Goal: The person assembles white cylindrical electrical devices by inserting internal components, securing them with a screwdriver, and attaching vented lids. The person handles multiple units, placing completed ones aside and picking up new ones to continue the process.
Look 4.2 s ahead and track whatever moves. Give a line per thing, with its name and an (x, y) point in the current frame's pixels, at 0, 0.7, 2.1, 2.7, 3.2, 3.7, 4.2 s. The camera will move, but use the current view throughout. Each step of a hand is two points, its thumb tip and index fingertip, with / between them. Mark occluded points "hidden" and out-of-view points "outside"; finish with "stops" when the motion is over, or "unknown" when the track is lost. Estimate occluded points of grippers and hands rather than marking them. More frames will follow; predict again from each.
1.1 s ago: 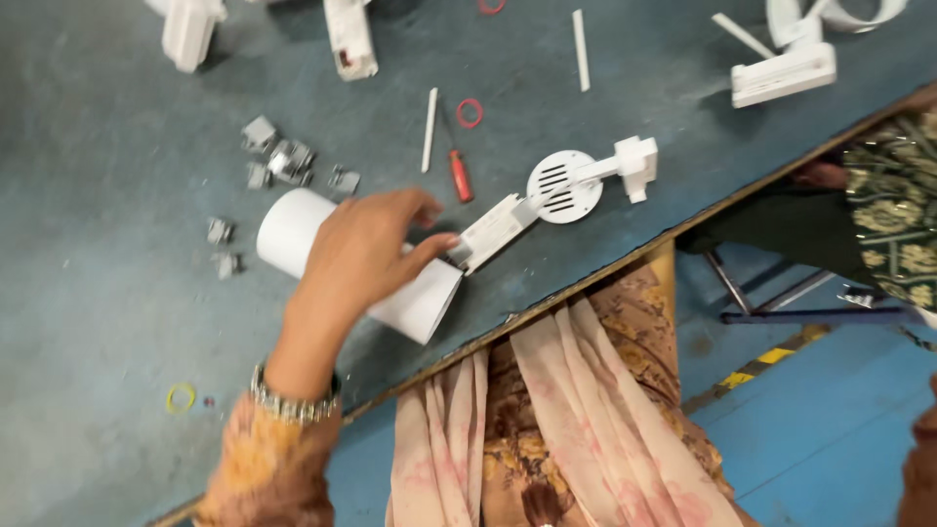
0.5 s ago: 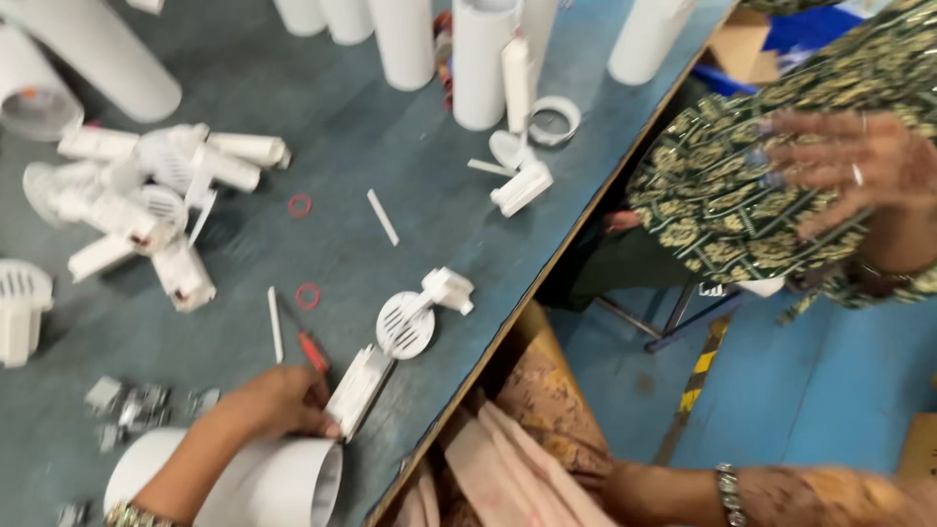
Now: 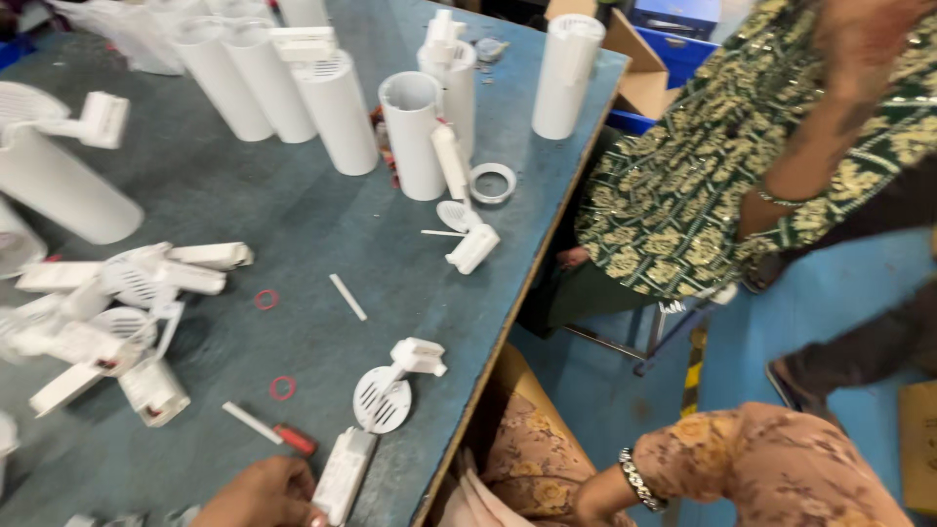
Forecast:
left hand: (321, 519)/(313, 494) (328, 508)/(319, 485) outside/(304, 518) (324, 521)/(307, 496) (265, 501)/(243, 488) outside (238, 517)/(226, 523)
right hand: (574, 506)/(578, 505) (566, 491)/(571, 487) (433, 404)/(435, 411) (469, 442)/(468, 449) (349, 510)/(337, 487) (342, 514)/(320, 482) (336, 525)/(322, 500)

